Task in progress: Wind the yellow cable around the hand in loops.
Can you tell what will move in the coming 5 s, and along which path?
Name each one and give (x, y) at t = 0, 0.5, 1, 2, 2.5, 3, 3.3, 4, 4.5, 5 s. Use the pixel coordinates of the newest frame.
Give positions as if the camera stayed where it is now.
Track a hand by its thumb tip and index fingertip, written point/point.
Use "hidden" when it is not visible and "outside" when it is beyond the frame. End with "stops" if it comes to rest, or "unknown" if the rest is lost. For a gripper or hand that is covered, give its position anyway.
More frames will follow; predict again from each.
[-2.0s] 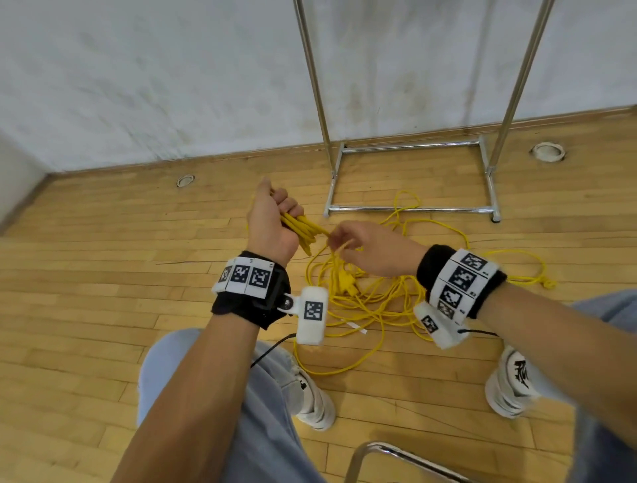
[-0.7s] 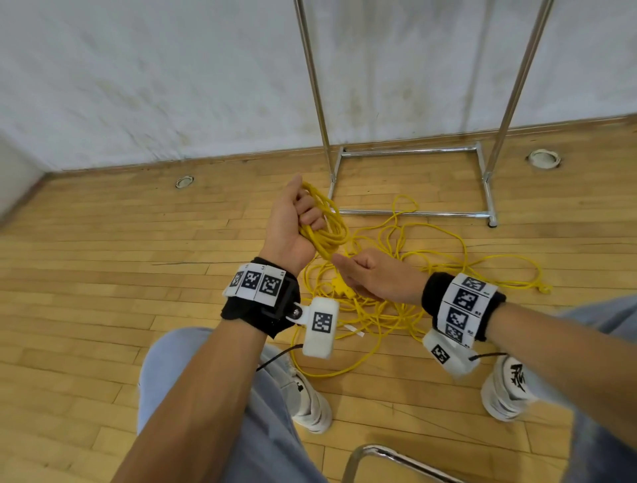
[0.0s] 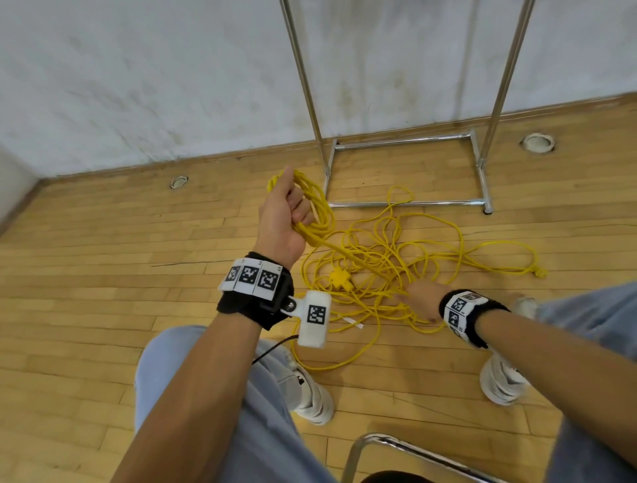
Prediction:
long yellow cable: (317, 221) (314, 221) (330, 203) (384, 257) (336, 241) (311, 209) (302, 201) (315, 200) (313, 206) (330, 217)
left hand: (292, 171)/(288, 193) (293, 168)/(287, 192) (323, 120)/(313, 147) (384, 213)/(364, 230) (318, 195)/(358, 198) (301, 173)/(308, 185) (274, 155)/(279, 168) (282, 148)/(279, 168) (279, 153)/(275, 174) (310, 164)/(305, 181)
right hand: (397, 294)/(410, 297) (329, 219)/(350, 252) (371, 236)/(397, 272) (410, 161)/(407, 174) (329, 198)/(312, 188) (320, 213)/(323, 213) (314, 213)/(336, 244) (371, 268)/(386, 279) (393, 305)/(399, 291) (333, 250)/(357, 280)

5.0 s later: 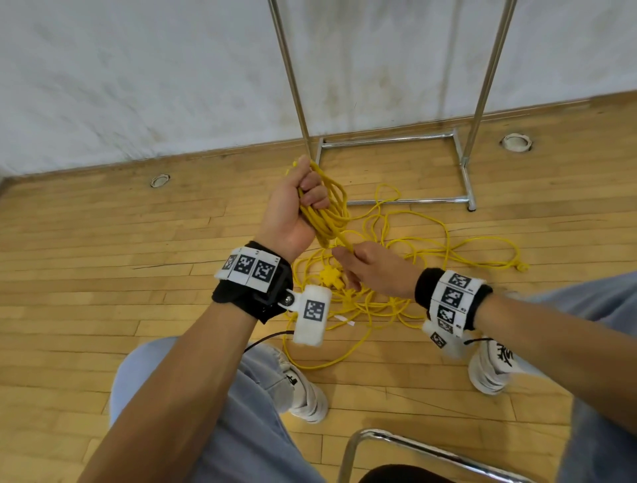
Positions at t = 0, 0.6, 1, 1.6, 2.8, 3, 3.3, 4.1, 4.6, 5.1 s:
long yellow cable: (327, 215) (326, 214) (323, 215) (317, 216) (325, 249) (329, 237) (331, 213) (319, 223) (303, 221) (318, 232)
left hand: (307, 161)/(303, 178) (304, 159)/(295, 179) (305, 158)/(296, 178) (290, 150)/(295, 165) (336, 229)/(342, 223) (330, 210)/(336, 208) (336, 214)/(348, 210) (288, 174)/(286, 195) (275, 177)/(273, 194) (296, 182)/(290, 199)
right hand: (331, 248)/(354, 278) (373, 299)/(390, 317) (328, 238)/(356, 257) (367, 234)/(396, 261) (333, 220)/(335, 204) (337, 212)/(335, 199) (331, 218)/(336, 212) (339, 251)/(362, 266) (360, 272)/(377, 286) (335, 245)/(330, 264)

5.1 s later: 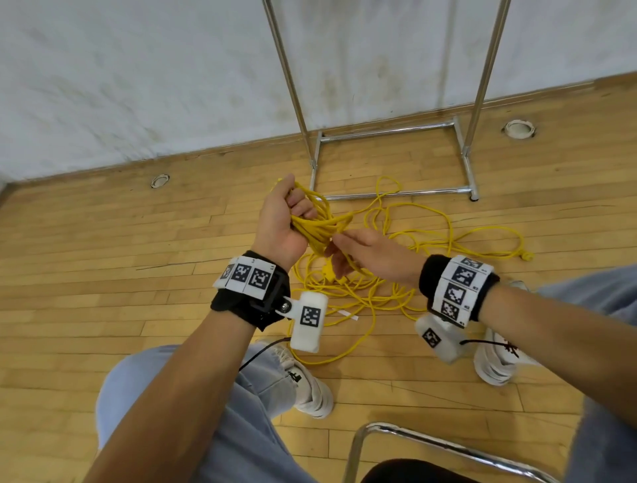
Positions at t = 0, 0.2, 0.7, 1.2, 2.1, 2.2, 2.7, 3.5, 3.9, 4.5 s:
long yellow cable: (317, 227) (308, 223) (296, 220) (309, 231) (343, 238) (349, 252) (344, 232) (310, 234) (319, 231) (291, 209)
left hand: (292, 177)/(287, 194) (282, 174)/(276, 192) (271, 175)/(271, 189) (292, 178)/(286, 196) (330, 203)/(321, 209) (348, 229)/(333, 232) (357, 250)/(358, 255) (301, 203)/(307, 203) (307, 187)/(308, 204) (263, 167)/(252, 187)
right hand: (334, 239)/(329, 259) (343, 232)/(337, 237) (361, 266)/(370, 263) (324, 235)/(337, 269) (370, 249)/(411, 257) (366, 236)/(410, 240) (353, 215)/(365, 234) (329, 223)/(317, 217) (321, 251)/(324, 279) (329, 297)/(358, 320)

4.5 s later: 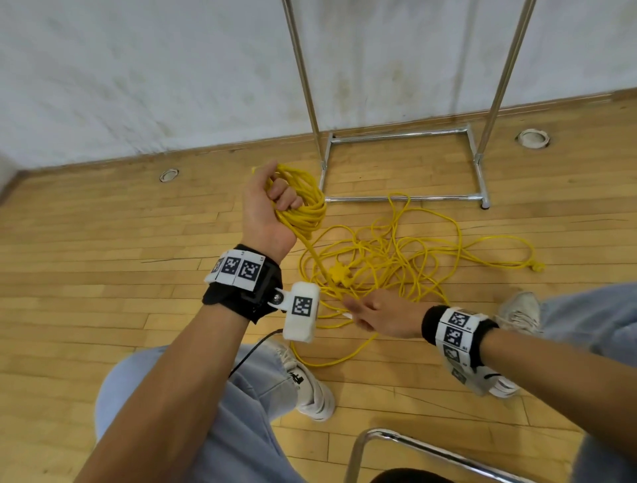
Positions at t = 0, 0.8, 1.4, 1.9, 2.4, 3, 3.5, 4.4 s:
long yellow cable: (307, 209) (327, 206) (348, 257) (339, 250) (333, 256) (333, 291) (316, 218) (317, 226)
left hand: (280, 165)/(269, 185) (292, 158)/(286, 176) (351, 236)/(320, 239) (342, 219)/(338, 234) (321, 214)/(335, 223) (338, 206)/(338, 230) (287, 179)/(275, 195) (288, 188)/(276, 204)
right hand: (340, 300)/(368, 325) (362, 273)/(396, 291) (378, 183)/(393, 205) (348, 204)/(353, 205) (327, 230)/(322, 218) (324, 254)/(334, 250) (359, 316)/(375, 323) (395, 153)/(388, 182)

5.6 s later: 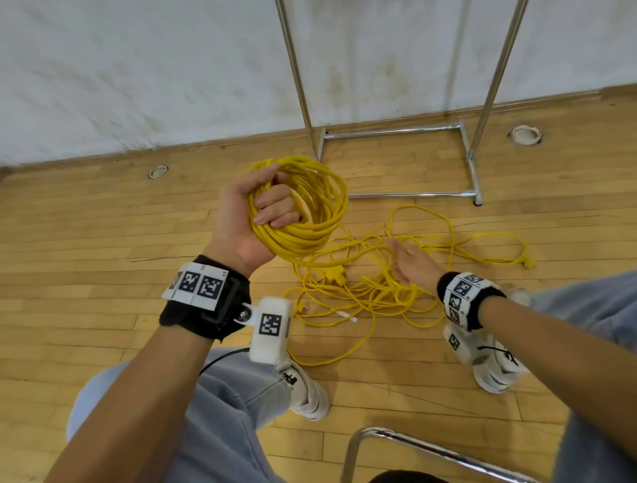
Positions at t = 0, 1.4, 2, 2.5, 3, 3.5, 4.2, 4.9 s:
long yellow cable: (317, 219) (318, 251) (325, 251) (314, 225) (311, 217) (314, 227) (315, 228) (354, 254)
left hand: (282, 171)/(284, 181) (327, 219)/(330, 220) (330, 194)/(327, 216) (297, 183)/(289, 198) (289, 174)/(275, 189) (299, 180)/(284, 193) (300, 177)/(288, 199) (353, 237)/(322, 242)
right hand: (389, 240)/(390, 268) (328, 227)/(322, 205) (331, 245)/(315, 226) (336, 261)/(338, 245) (384, 307)/(398, 316) (338, 243)/(356, 268) (320, 251)/(339, 285) (374, 244)/(415, 246)

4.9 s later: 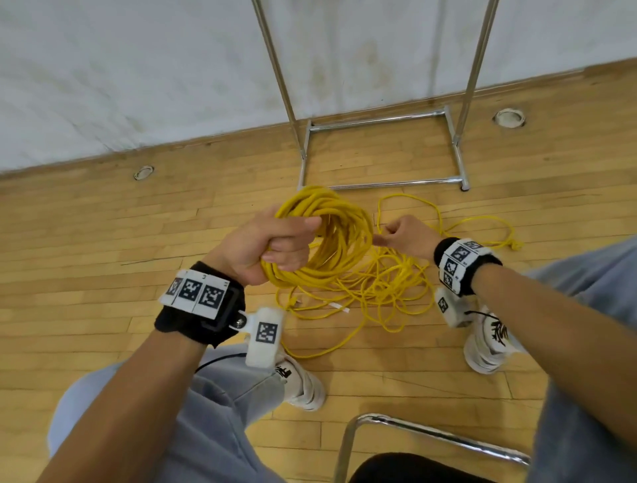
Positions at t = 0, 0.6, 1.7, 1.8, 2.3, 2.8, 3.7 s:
long yellow cable: (333, 244) (312, 219) (286, 210) (275, 207) (273, 206) (294, 216) (294, 208)
left hand: (327, 227)/(297, 234) (323, 238)/(315, 244) (252, 166)/(246, 187) (242, 163)/(235, 185) (232, 159)/(225, 182) (273, 173)/(258, 190) (271, 155)/(259, 181)
right hand: (356, 234)/(397, 233) (321, 213)/(323, 226) (322, 286)/(344, 298) (334, 291)/(359, 309) (392, 305)/(395, 313) (309, 232)/(320, 252) (302, 237)/(335, 269)

